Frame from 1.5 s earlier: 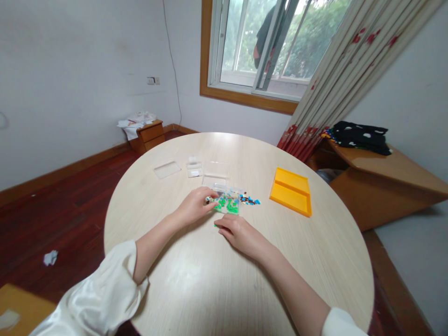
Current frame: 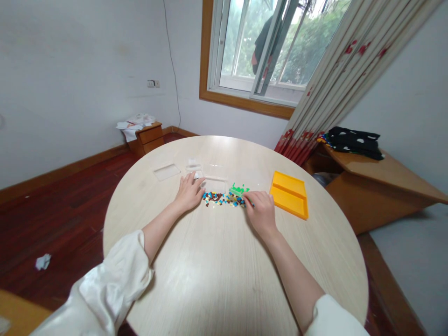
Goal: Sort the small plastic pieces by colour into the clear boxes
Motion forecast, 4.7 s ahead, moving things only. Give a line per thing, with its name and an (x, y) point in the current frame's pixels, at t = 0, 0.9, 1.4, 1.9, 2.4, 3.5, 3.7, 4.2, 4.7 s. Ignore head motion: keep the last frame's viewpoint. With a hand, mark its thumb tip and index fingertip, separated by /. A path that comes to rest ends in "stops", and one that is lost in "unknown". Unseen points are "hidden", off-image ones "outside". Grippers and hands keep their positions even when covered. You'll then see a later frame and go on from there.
yellow hinged box: (290, 194) (290, 194) (283, 191) (278, 190) stops
small clear box with white label: (194, 170) (188, 172) (183, 174) (187, 171) (197, 174) (194, 177) (192, 177) (201, 180) (202, 179)
clear rectangular box: (167, 172) (167, 172) (167, 172) (167, 172) (167, 172) (167, 172) (166, 171) (179, 178) (180, 178)
left hand: (203, 189)/(204, 180) (204, 187)/(203, 185) (204, 188)/(201, 187) (205, 187)/(207, 184) (198, 188)/(206, 181) (187, 172)/(186, 169) (178, 172)/(174, 169) (189, 182)/(189, 183) (192, 188)/(194, 187)
right hand: (245, 197)/(242, 198) (249, 194)/(243, 189) (260, 199)/(259, 188) (255, 196)/(253, 188) (239, 199)/(233, 196) (242, 200)/(236, 194) (241, 200)/(237, 194) (245, 200)/(238, 194) (250, 205)/(240, 199)

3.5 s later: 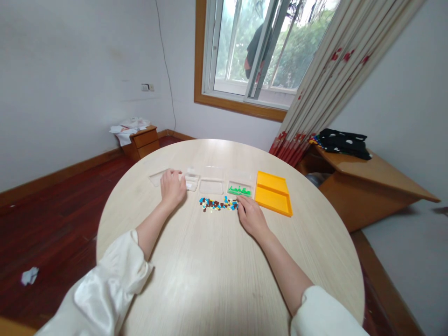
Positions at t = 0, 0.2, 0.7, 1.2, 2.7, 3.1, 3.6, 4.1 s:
clear rectangular box: (158, 177) (162, 176) (175, 183) stops
small blue plastic piece: hidden hidden hidden (202, 199) (205, 197) (205, 196) (201, 192) (195, 185)
left hand: (183, 177)/(182, 174) (174, 177)/(170, 174) (185, 187)/(186, 188) (189, 193)/(191, 192) (200, 198)/(204, 198) (202, 199)/(205, 198) (201, 200)/(204, 202) (194, 184)/(194, 185)
right hand: (239, 204)/(233, 197) (238, 203)/(234, 197) (242, 203)/(235, 198) (247, 208)/(237, 202) (244, 208)/(236, 207) (242, 209)/(234, 209) unknown

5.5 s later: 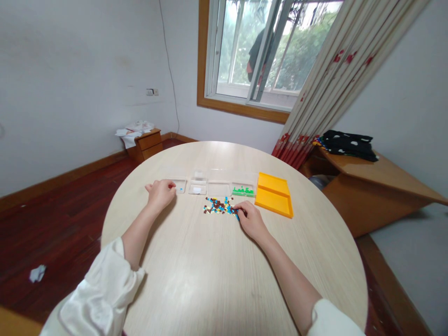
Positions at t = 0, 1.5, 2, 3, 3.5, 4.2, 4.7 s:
small blue plastic piece: hidden (210, 200) (208, 199) hidden hidden hidden (175, 186)
left hand: (173, 188)/(176, 189) (207, 204)/(209, 206) (206, 200)/(209, 200) (203, 201)/(204, 203) (202, 197)/(205, 199) (179, 181)/(182, 180) (171, 180)/(175, 178)
right hand: (240, 210)/(233, 211) (242, 210)/(235, 210) (245, 210)/(236, 208) (241, 208)/(232, 204) (242, 209)/(233, 206) (252, 205)/(243, 194) (280, 201)/(276, 187)

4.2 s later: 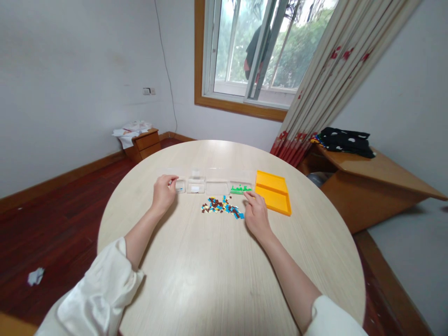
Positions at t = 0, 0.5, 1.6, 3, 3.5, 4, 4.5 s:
small white plastic piece: (244, 194) hidden (266, 198) stops
left hand: (176, 180)/(179, 179) (167, 180)/(172, 178) (199, 205)/(204, 207) (201, 208)/(201, 211) (199, 210)/(200, 213) (196, 212)/(198, 214) (195, 211)/(197, 213)
right hand: (249, 203)/(241, 193) (278, 199)/(273, 185) (248, 214)/(242, 214) (235, 219)/(225, 216) (230, 217)/(223, 212) (229, 217)/(222, 213) (231, 218)/(227, 218)

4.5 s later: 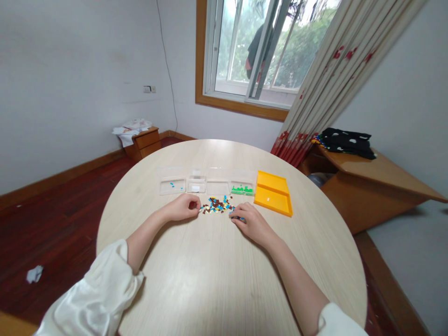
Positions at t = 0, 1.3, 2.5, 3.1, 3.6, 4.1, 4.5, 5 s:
small white plastic piece: hidden hidden (250, 197) hidden hidden (275, 196) stops
left hand: (196, 211)/(198, 213) (200, 203)/(202, 203) (198, 191)/(196, 192) (174, 180)/(176, 179) (192, 191)/(193, 193) (197, 207)/(207, 209) (193, 206)/(201, 210) (195, 207)/(210, 202)
right hand: (233, 219)/(228, 219) (230, 219)/(225, 220) (250, 198)/(249, 197) (286, 194)/(284, 190) (276, 195)/(277, 186) (221, 220)/(213, 210) (214, 226)/(211, 215) (211, 228)/(207, 215)

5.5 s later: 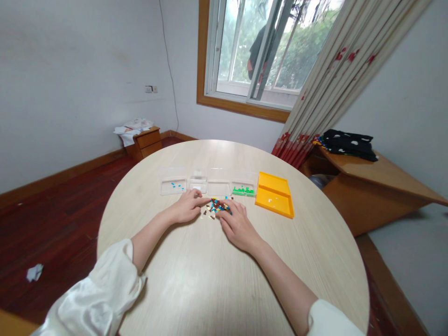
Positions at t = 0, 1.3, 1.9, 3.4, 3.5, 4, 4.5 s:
left hand: (198, 208)/(212, 201) (190, 204)/(193, 205) (187, 209)/(191, 209) (193, 205)/(193, 208) stops
right hand: (223, 218)/(214, 216) (226, 219)/(216, 219) (224, 221)/(217, 218) (225, 220)/(223, 221) (225, 220)/(223, 221) (226, 220)/(223, 222) (227, 221)/(225, 225)

